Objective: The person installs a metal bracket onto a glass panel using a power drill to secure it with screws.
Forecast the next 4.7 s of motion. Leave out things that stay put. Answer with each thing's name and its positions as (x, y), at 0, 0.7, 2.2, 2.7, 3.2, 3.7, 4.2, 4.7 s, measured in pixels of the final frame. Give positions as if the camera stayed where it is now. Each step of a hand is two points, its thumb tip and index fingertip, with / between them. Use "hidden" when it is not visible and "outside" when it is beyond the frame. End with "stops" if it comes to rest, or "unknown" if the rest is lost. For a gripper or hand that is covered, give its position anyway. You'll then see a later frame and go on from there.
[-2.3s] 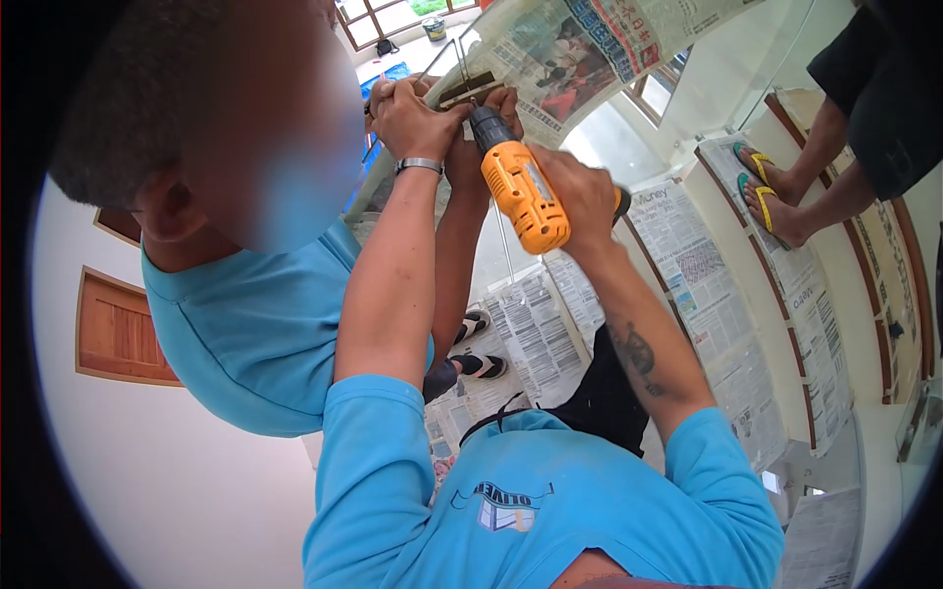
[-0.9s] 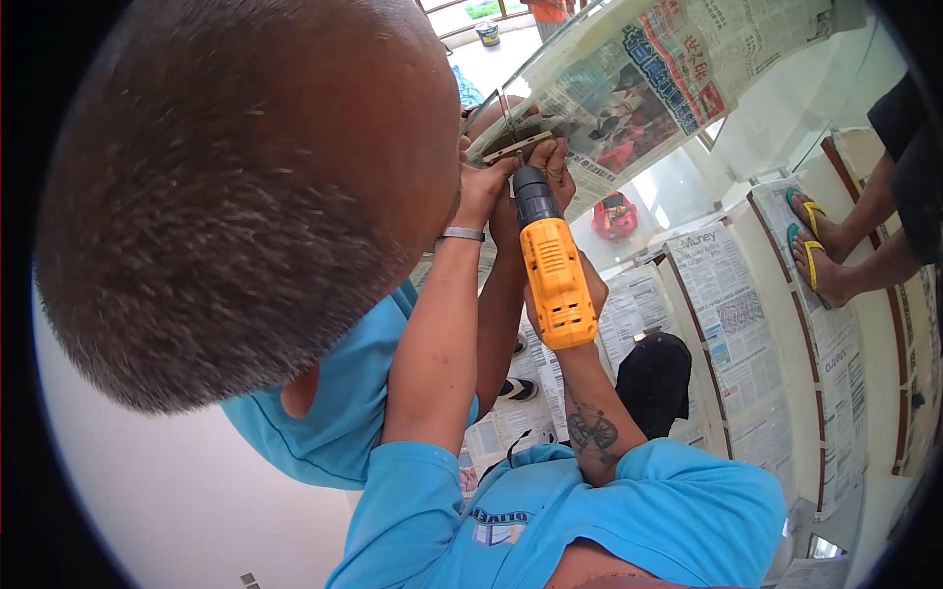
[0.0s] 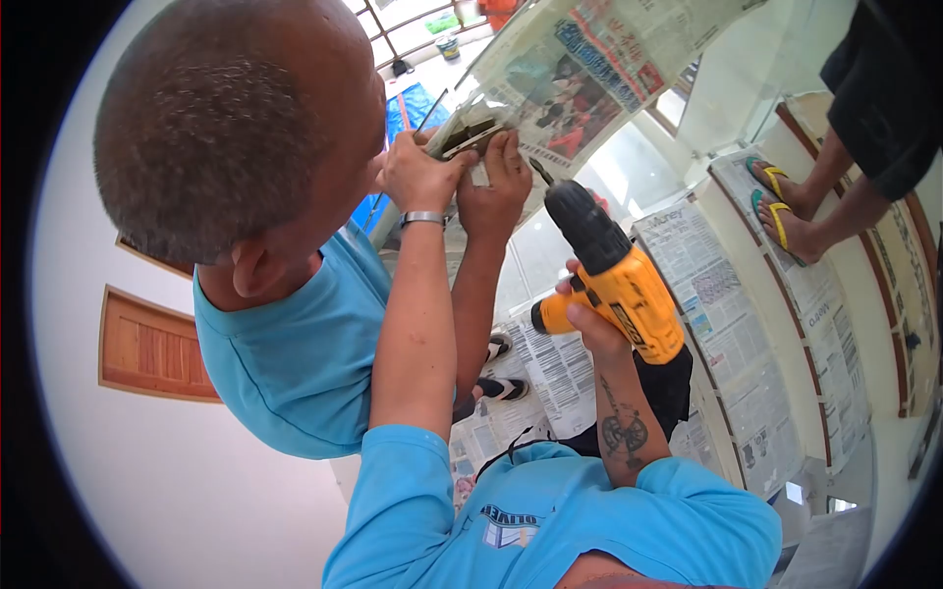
yellow and black cordless drill: (619, 287) (657, 370) (701, 392) (708, 412) (693, 416) (676, 382) (683, 352) (701, 324)
dark screwdriver bit: (541, 172) (583, 276) (604, 276) (645, 292) (608, 269) (579, 223) (594, 200) (629, 176)
left hand: (471, 154)/(420, 140) (609, 303)/(642, 261) (629, 276)/(657, 284) (668, 304)/(703, 309) (624, 286)/(668, 308) (605, 244)/(644, 287) (613, 209)/(653, 249) (544, 182)/(578, 168)
right hand: (567, 306)/(580, 258) (632, 388)/(619, 344) (674, 420)/(679, 371) (656, 429)/(670, 378) (641, 420)/(658, 376) (612, 381)/(624, 364) (626, 350)/(641, 329) (649, 335)/(667, 313)

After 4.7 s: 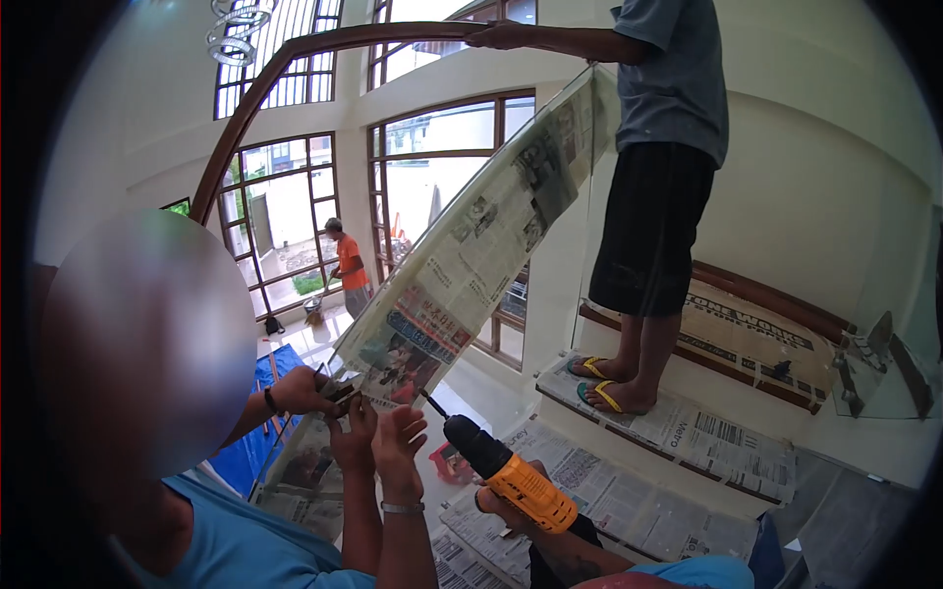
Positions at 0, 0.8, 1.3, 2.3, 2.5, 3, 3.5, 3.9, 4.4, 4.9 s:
yellow and black cordless drill: (516, 479) (481, 485) (411, 464) (394, 465) (410, 476) (480, 537) (534, 546) (549, 547) (544, 538) (579, 545)
dark screwdriver bit: (435, 405) (404, 421) (359, 414) (345, 408) (354, 418) (420, 451) (458, 512) (467, 490) hidden hidden
left hand: (383, 415)/(404, 407) (333, 406)/(337, 412) (333, 416)/(284, 414) (330, 405)/(289, 405) (346, 404)/(351, 416) (451, 462)/(450, 474) (492, 541)/(516, 489) (502, 474)/(515, 473) (444, 528)/(495, 516) (454, 504)/(468, 518)
right hand: (481, 498)/(488, 480) (459, 498)/(470, 477) (403, 474)/(410, 435) (384, 471)/(393, 433) (402, 477)/(408, 446) (480, 532)/(483, 516) (546, 569)/(515, 532) (548, 569)/(519, 545) (541, 564)/(512, 537) (562, 566)/(555, 543)

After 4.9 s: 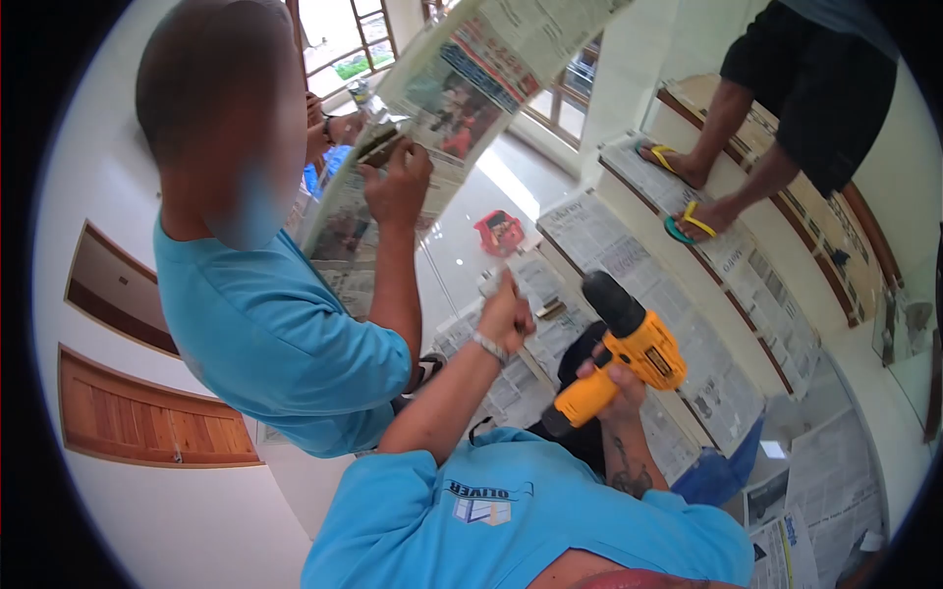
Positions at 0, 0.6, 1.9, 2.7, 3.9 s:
yellow and black cordless drill: (634, 346) (647, 386) (596, 383) (588, 372) (616, 376)
dark screwdriver bit: hidden (484, 359) (483, 283) hidden (514, 271)
left hand: (502, 270)/(516, 289) (493, 362)/(492, 350) (494, 288)/(512, 287) (451, 281)/(496, 287) (522, 272)/(559, 310)
right hand: (612, 369)/(608, 337) (626, 405)/(625, 378) (565, 402)/(573, 366) (551, 390)/(553, 354) (562, 398)/(571, 360)

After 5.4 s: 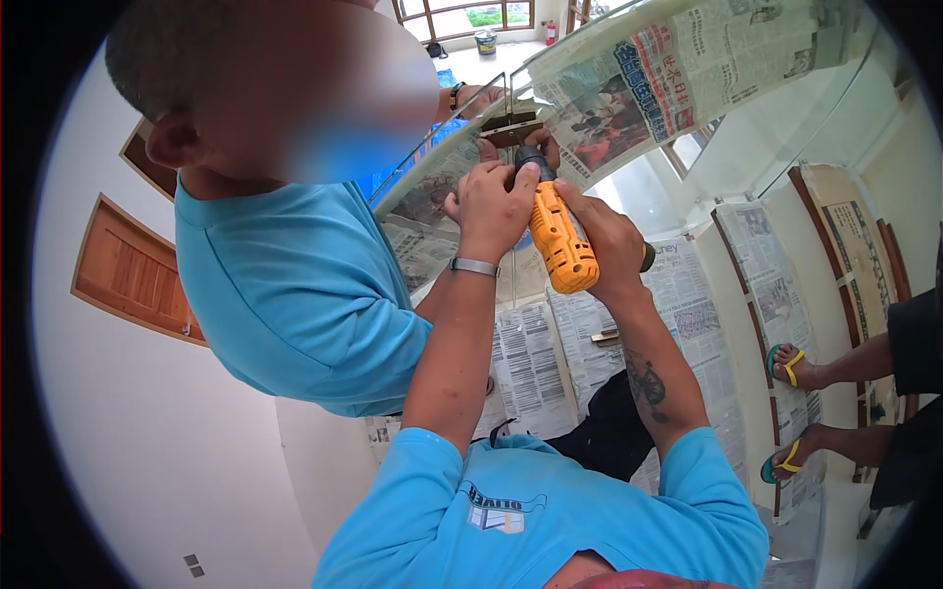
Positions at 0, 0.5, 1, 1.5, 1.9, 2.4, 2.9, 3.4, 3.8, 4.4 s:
yellow and black cordless drill: (557, 230) (545, 237) (542, 241) (540, 240) stops
left hand: (531, 169)/(518, 178) (523, 178)/(512, 175) (522, 180)/(510, 175) (535, 175)/(546, 167) (529, 175)/(544, 168) (531, 175)/(544, 177) (523, 175)/(543, 165) (520, 162)/(542, 169) (488, 82)/(463, 89) (509, 83)/(487, 92)
right hand: (558, 231)/(562, 178) (551, 233)/(546, 189) (547, 237)/(544, 193) (527, 242)/(551, 192) (535, 237)/(550, 188) (543, 233)/(548, 187) (546, 231)/(545, 185) (538, 237)/(548, 188) (532, 232)/(557, 192) (526, 232)/(555, 191)

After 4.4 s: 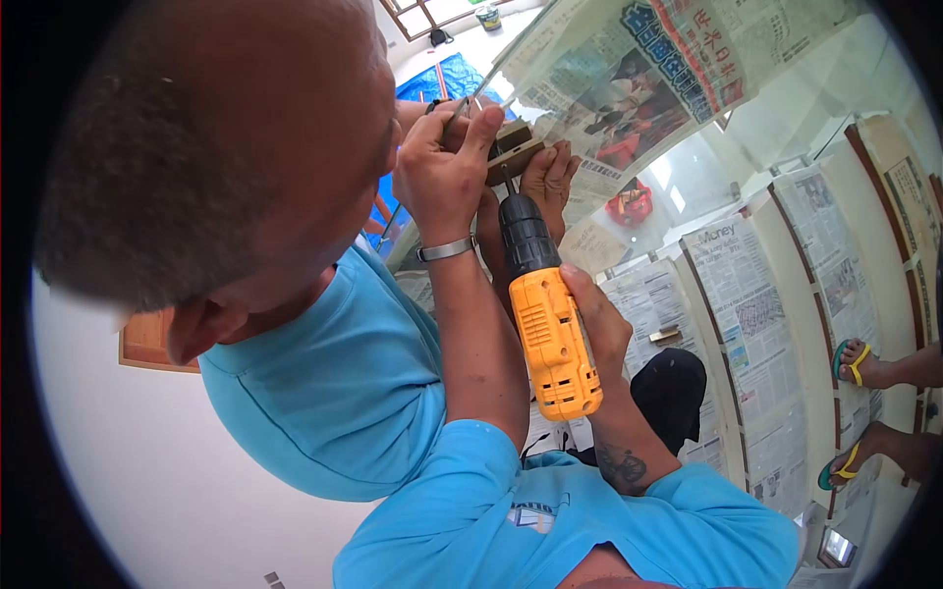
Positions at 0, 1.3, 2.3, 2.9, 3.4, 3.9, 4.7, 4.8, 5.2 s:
left hand: (475, 101)/(451, 118) (503, 111)/(485, 132) (511, 116)/(489, 136) (501, 118)/(480, 137) (500, 118)/(479, 136) (503, 116)/(481, 134) (512, 117)/(488, 133) stops

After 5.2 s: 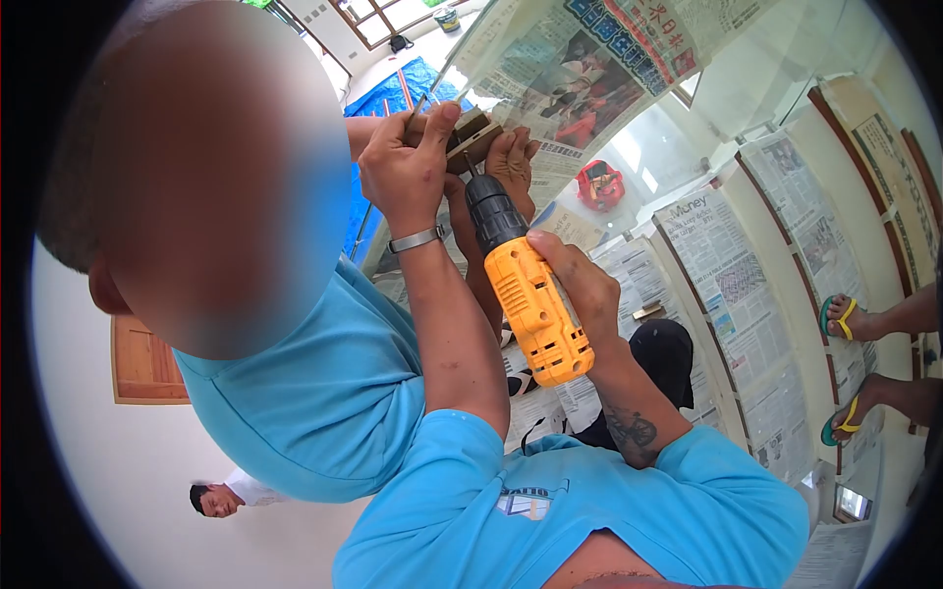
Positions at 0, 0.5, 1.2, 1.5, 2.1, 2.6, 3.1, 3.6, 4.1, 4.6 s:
yellow and black cordless drill: (530, 296) (541, 306) (580, 333) (543, 318) (527, 299) (532, 298) (537, 297) (536, 299) (536, 293) (529, 299)
dark screwdriver bit: (471, 168) (477, 179) (506, 188) (467, 189) (455, 175) (461, 178) (467, 182) (465, 178) (465, 172) (472, 167)
left hand: (468, 111)/(446, 129) (459, 110)/(437, 129) (453, 103)/(424, 123) (450, 102)/(422, 126) (455, 104)/(424, 122) (458, 107)/(424, 123) (457, 107)/(425, 124) (458, 106)/(427, 124) (460, 106)/(431, 125) (459, 110)/(429, 112)
right hand: (523, 288)/(532, 232) (533, 300)/(546, 249) (565, 317)/(590, 273) (533, 306)/(548, 259) (517, 289)/(532, 238) unknown

